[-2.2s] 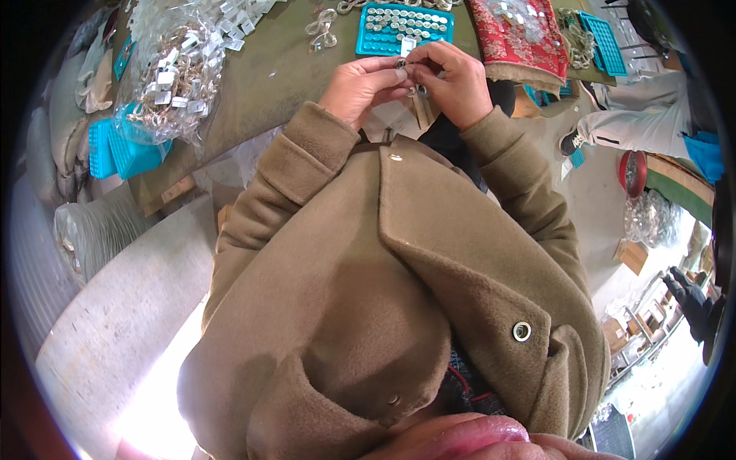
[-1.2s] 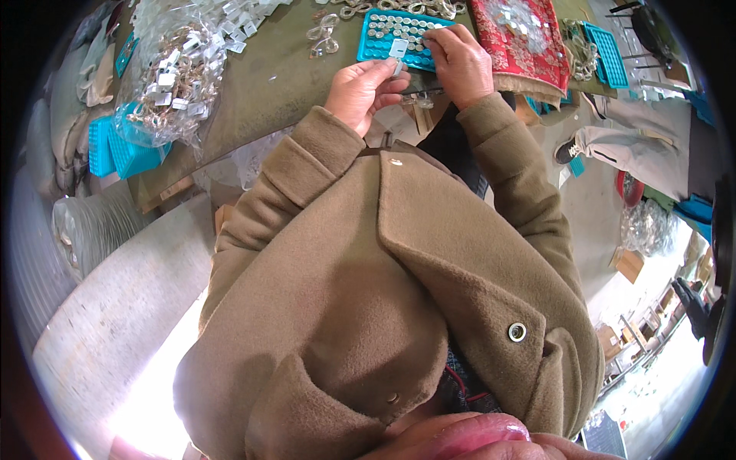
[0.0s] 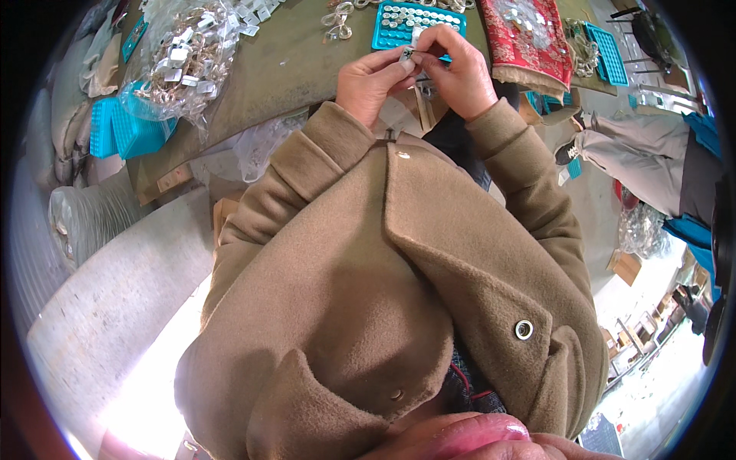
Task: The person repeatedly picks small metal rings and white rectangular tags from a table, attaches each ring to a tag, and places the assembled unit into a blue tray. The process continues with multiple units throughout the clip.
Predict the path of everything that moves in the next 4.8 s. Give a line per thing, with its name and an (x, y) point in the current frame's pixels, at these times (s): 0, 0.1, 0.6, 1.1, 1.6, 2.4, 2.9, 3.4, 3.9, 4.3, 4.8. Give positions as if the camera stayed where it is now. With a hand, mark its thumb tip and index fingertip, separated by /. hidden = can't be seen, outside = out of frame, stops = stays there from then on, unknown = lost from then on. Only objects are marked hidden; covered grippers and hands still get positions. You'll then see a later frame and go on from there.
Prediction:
clear plastic battery case with LED wire: (413, 45) (416, 42) (411, 41) (418, 57) (414, 55) (454, 65) (439, 57) (405, 52) (394, 63) (391, 66) (380, 65)
left hand: (408, 60)/(410, 48) (404, 59)/(409, 46) (399, 57)/(412, 57) (396, 57)/(406, 59) (397, 47)/(419, 63) (452, 59)/(465, 72) (427, 50)/(440, 55) (393, 41)/(413, 54) (381, 52)/(395, 61) (379, 50)/(392, 64) (372, 57)/(375, 65)
right hand: (420, 58)/(421, 52) (417, 53)/(422, 36) (408, 48)/(408, 56) (423, 50)/(403, 44) (416, 66)/(406, 40) (505, 34)/(509, 32) (503, 41)/(498, 36) (436, 51)/(438, 45) (415, 58)/(413, 55) (411, 63)/(408, 59) (396, 60)/(392, 52)

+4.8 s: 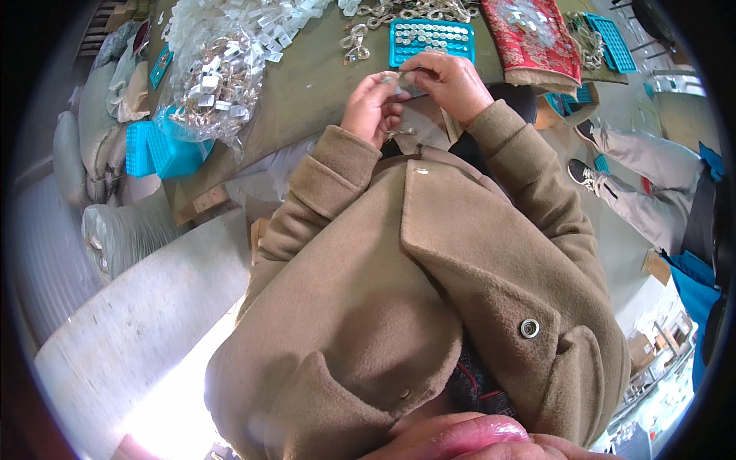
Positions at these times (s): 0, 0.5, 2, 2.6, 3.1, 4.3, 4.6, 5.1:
coiled LED wire bundle: (353, 38) (354, 37) (382, 96) (403, 75) (407, 83) (414, 101) (402, 109) (411, 97)
clear hinged plastic battery case: hidden hidden hidden hidden hidden (379, 73) (380, 56) (395, 50)
left hand: (390, 75)/(395, 82) (328, 74)/(333, 73) (384, 59)/(384, 59) (399, 65)/(396, 61) (319, 1)/outside (373, 55)/(380, 66) (388, 66)/(393, 56) (392, 66)/(386, 52)
right hand: (413, 75)/(409, 68) (353, 59)/(348, 51) (396, 48)/(389, 34) (409, 56)/(409, 50) (423, 55)/(425, 50) (404, 76)/(403, 72) (408, 63)/(404, 63) (400, 65)/(395, 65)

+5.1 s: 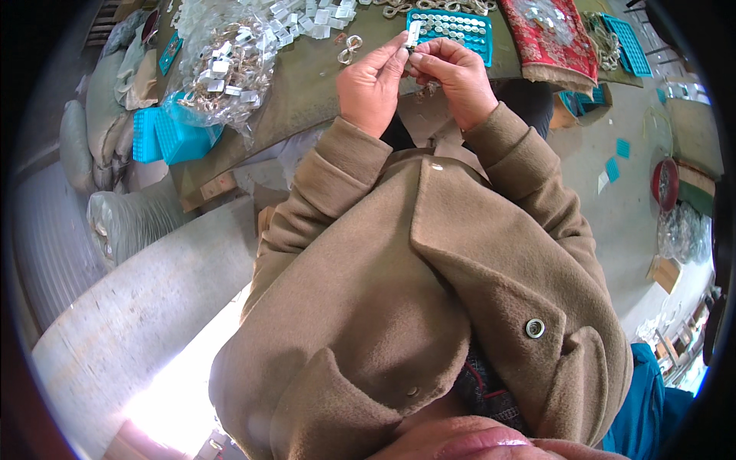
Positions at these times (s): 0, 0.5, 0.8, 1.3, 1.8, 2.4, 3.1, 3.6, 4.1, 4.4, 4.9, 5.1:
coiled LED wire bundle: (427, 87) (425, 84) (414, 99) (422, 109) (438, 91) (433, 99) (418, 103) (422, 90) (426, 97) (418, 107) (418, 101) (418, 110)
clear hinged plastic battery case: (412, 39) (394, 43) (386, 41) (399, 50) (419, 61) (420, 49) (424, 44) (412, 47) (417, 41) (420, 45) stops
small clear plastic case: hidden hidden (379, 83) (382, 89) (407, 97) (403, 86) (400, 85) (397, 84) hidden hidden hidden hidden
left hand: (409, 55)/(403, 41) (398, 52)/(403, 50) (384, 45)/(394, 42) (389, 53)/(403, 53) (420, 72)/(428, 68) (414, 60)/(427, 59) (420, 61)/(425, 53) (406, 53)/(414, 56) (416, 57)/(422, 53) (421, 63)/(426, 57) (416, 59)/(423, 52) (416, 60)/(427, 57)
right hand: (416, 55)/(412, 55) (420, 67)/(410, 46) (425, 60)/(425, 50) (439, 74)/(441, 66) (459, 41)/(458, 36) (455, 46)/(454, 40) (432, 63)/(431, 56) (448, 38)/(444, 30) (435, 49)/(431, 39) (432, 56)/(426, 51) (427, 45)/(424, 41) (421, 47)/(412, 52)

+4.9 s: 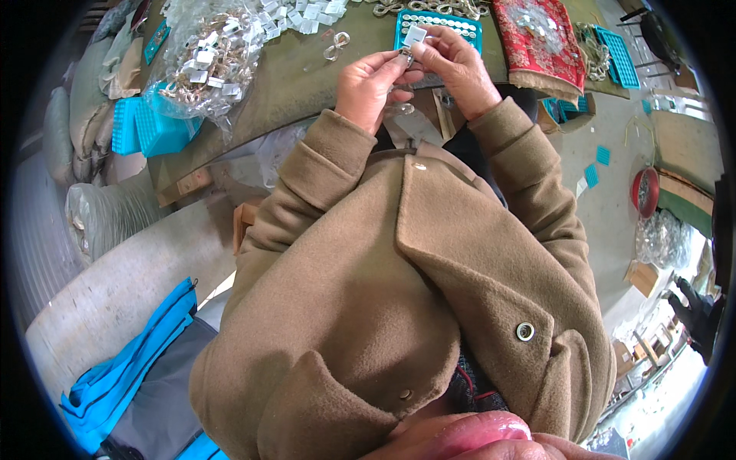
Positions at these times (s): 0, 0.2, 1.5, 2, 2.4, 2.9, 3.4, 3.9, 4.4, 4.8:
coiled LED wire bundle: (403, 101) (402, 110) (416, 130) (417, 120) (421, 126) (420, 129) (424, 121) (445, 110) (447, 114) (423, 103)
clear hinged plastic battery case: (412, 41) (413, 41) (420, 79) (436, 75) (438, 79) (437, 83) (443, 78) (461, 59) (450, 57) (434, 57)
left hand: (404, 59)/(411, 53) (403, 60)/(415, 57) (409, 69)/(417, 77) (431, 73)/(444, 79) (435, 76)/(448, 82) (433, 79)/(447, 85) (433, 70)/(451, 79) (447, 46)/(463, 59) (436, 45)/(456, 59) (422, 45)/(431, 57)
right hand: (416, 46)/(413, 42) (410, 47)/(400, 52) (424, 86)/(419, 63) (533, 46)/(534, 44) (517, 30)/(518, 28) (519, 31)/(522, 31) (540, 43)/(537, 40) (509, 51)/(500, 47) (469, 60)/(467, 55) (449, 59)/(447, 54)

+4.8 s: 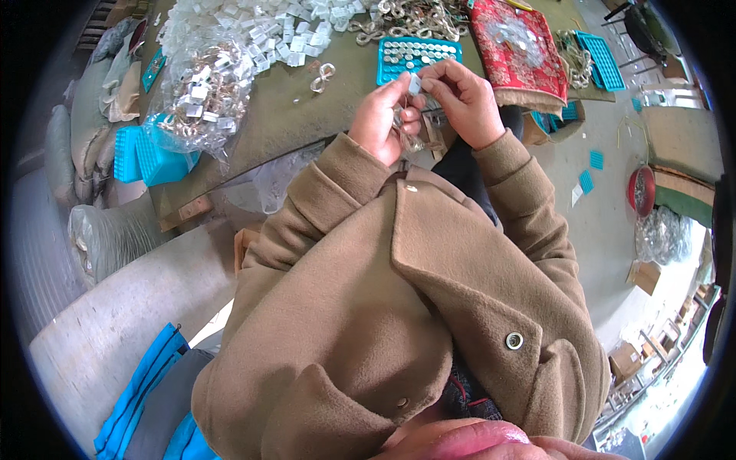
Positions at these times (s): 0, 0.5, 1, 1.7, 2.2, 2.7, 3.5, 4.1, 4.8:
coiled LED wire bundle: (406, 130) (379, 122) hidden hidden hidden hidden hidden hidden hidden
coiled LED wire bundle: (322, 78) (322, 78) (323, 78) (335, 80) (354, 99) (359, 128) (391, 106) (390, 102) (393, 119)
clear hinged plastic battery case: (414, 84) (391, 78) (184, 60) hidden hidden hidden hidden hidden hidden
left hand: (402, 73)/(412, 85) (380, 67)/(395, 72) (182, 57)/(180, 45) (314, 77)/(326, 72) (354, 83)/(360, 81) (363, 93)/(371, 98) (383, 90)/(383, 87) (319, 57)/(311, 53) (331, 66)/(323, 64)
right hand: (429, 85)/(427, 79) (412, 75)/(409, 72) (341, 70)/(337, 64) (343, 80)/(333, 75) (375, 84)/(367, 68) (386, 92)/(378, 78) (397, 77)/(398, 73) (396, 80)/(402, 81) (386, 84)/(389, 87)

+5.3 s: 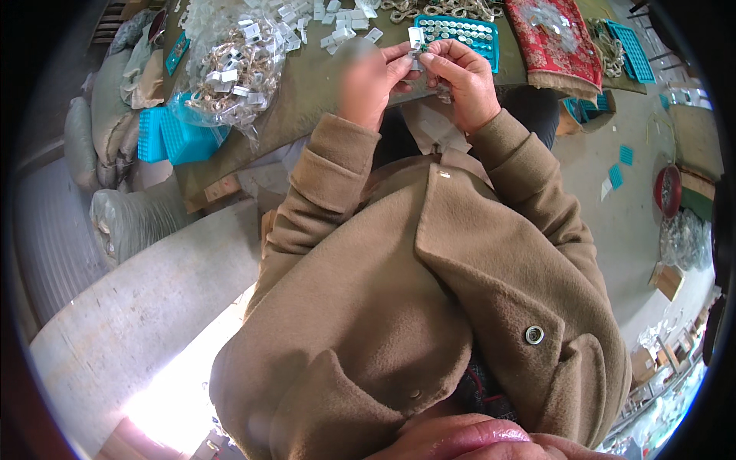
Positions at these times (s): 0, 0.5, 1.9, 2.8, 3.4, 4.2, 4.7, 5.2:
coiled LED wire bundle: (440, 90) (436, 96) (437, 89) (455, 93) (450, 102) (437, 92) (444, 97) (440, 90)
clear hinged plastic battery case: (416, 44) (409, 35) (413, 52) (434, 59) (441, 54) (419, 56) (430, 52) (438, 55)
left hand: (406, 58)/(410, 45) (402, 53)/(406, 38) (401, 55)/(413, 56) (431, 70)/(439, 69) (435, 72)/(441, 66) (412, 64)/(422, 66) (425, 65)/(433, 63) (432, 70)/(430, 59)
right hand: (427, 55)/(425, 56) (427, 56)/(423, 57) (446, 68)/(448, 66) (467, 40)/(463, 30) (446, 69)/(450, 60) (446, 44)/(448, 39) (442, 62)/(443, 53) (442, 65)/(446, 55)

